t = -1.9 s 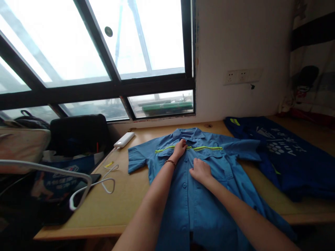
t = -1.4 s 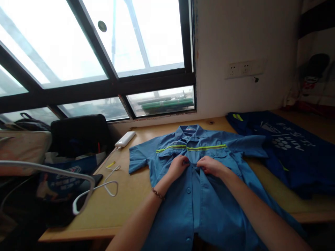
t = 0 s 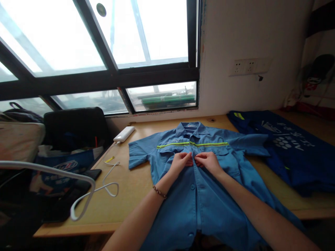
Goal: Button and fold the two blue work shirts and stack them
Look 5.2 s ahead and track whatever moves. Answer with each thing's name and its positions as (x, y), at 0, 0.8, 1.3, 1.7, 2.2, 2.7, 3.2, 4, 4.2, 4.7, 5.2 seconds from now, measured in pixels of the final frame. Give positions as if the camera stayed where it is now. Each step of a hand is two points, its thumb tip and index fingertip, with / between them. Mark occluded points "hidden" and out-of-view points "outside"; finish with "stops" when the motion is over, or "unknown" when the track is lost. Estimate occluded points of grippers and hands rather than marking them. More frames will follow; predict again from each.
light blue work shirt with neon stripe: (196, 175) (196, 175) (195, 175) (196, 170) (194, 164) (193, 166) (192, 167) (193, 168) (192, 168) stops
left hand: (194, 154)/(193, 158) (192, 156)/(186, 152) (192, 156)/(186, 151) (191, 147)/(187, 142) (190, 150)/(186, 140) (190, 162)/(188, 161) (189, 159)/(186, 158) (190, 156)/(189, 159) (191, 156)/(187, 158) (187, 155)/(182, 154) (187, 154)/(182, 153)
right hand: (195, 158)/(195, 159) (192, 162)/(191, 154) (194, 161)/(193, 158) (190, 176)/(196, 168) (197, 159)/(195, 159) (198, 161)/(192, 156) (197, 162)/(191, 158) (191, 160)/(191, 161) (190, 160)/(192, 161) (187, 162)/(186, 152) (187, 161)/(186, 150)

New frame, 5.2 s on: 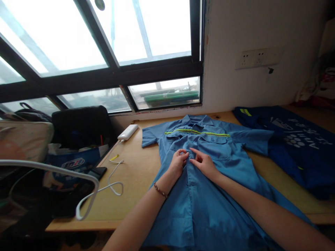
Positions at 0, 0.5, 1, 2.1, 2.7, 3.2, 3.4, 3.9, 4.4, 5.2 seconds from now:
light blue work shirt with neon stripe: (195, 169) (196, 170) (197, 170) (202, 162) (199, 163) (197, 164) (197, 164) (197, 164) stops
left hand: (191, 153)/(186, 152) (191, 154)/(186, 149) (191, 153)/(186, 149) (194, 160)/(193, 144) (190, 163)/(190, 158) (191, 168)/(187, 167) (191, 163)/(187, 165) (189, 163)/(189, 160) (193, 159)/(195, 161) (195, 161)/(192, 158)
right hand: (191, 160)/(190, 149) (191, 163)/(190, 150) (190, 169)/(191, 167) (211, 166)/(201, 155) (210, 165)/(198, 153) (199, 163)/(193, 161) (199, 167)/(193, 164) (199, 165)/(196, 165) (197, 163)/(195, 164) (196, 163)/(197, 160)

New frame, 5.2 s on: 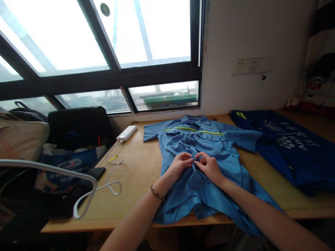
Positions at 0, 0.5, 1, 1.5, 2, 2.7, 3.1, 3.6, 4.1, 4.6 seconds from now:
left hand: (194, 160)/(191, 157) (193, 161)/(188, 155) (191, 161)/(186, 155) (191, 160)/(186, 154) (192, 162)/(192, 154) (196, 165)/(197, 157) (195, 162)/(197, 157) (195, 162)/(197, 156) (208, 182)/(208, 178) (197, 162)/(195, 163)
right hand: (195, 162)/(195, 159) (194, 164)/(192, 155) (193, 162)/(190, 156) (193, 162)/(191, 154) (194, 167)/(192, 165) (197, 164)/(198, 161) (201, 162)/(201, 159) (204, 163)/(205, 163) unknown

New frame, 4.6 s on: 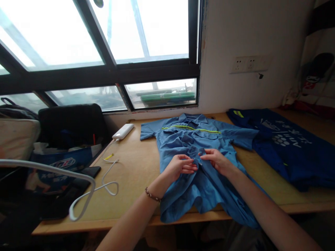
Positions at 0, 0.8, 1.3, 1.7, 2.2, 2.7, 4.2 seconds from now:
light blue work shirt with neon stripe: (197, 159) (197, 158) (197, 158) (197, 158) (198, 158) (200, 161) (192, 192)
left hand: (194, 160)/(192, 161) (195, 162)/(193, 161) (196, 159)/(193, 160) (194, 158)/(190, 157) (197, 160)/(195, 157) (175, 191)/(173, 174) (176, 187)/(175, 172)
right hand: (201, 158)/(198, 155) (196, 160)/(196, 163) (195, 163)/(197, 165) (194, 162)/(196, 160) (196, 158)/(199, 164) (225, 196)/(218, 181) (216, 169)/(215, 156)

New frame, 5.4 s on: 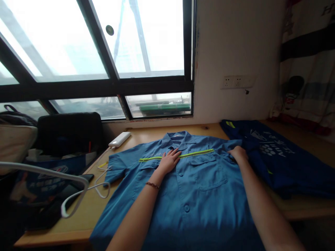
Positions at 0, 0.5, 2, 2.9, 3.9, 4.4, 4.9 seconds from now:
light blue work shirt with neon stripe: (183, 184) (182, 184) (182, 184) (183, 185) (183, 186) (182, 184) (187, 170)
right hand: (227, 151)/(233, 150) (216, 139)/(209, 136) (201, 157)/(202, 149) (201, 157)/(203, 149) (201, 158)/(202, 149) (207, 140)/(210, 139) unknown

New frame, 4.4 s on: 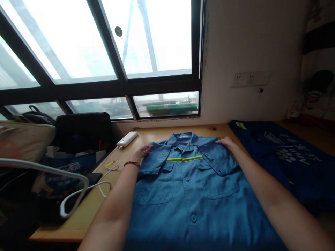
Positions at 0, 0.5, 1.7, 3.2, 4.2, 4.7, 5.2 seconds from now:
light blue work shirt with neon stripe: (188, 188) (194, 173) (200, 200) (194, 206) outside (315, 184) (299, 147)
left hand: (150, 140)/(150, 141) (161, 130)/(159, 128) (132, 200)/(143, 190) (116, 244)/(120, 235) (166, 167)/(164, 162) unknown

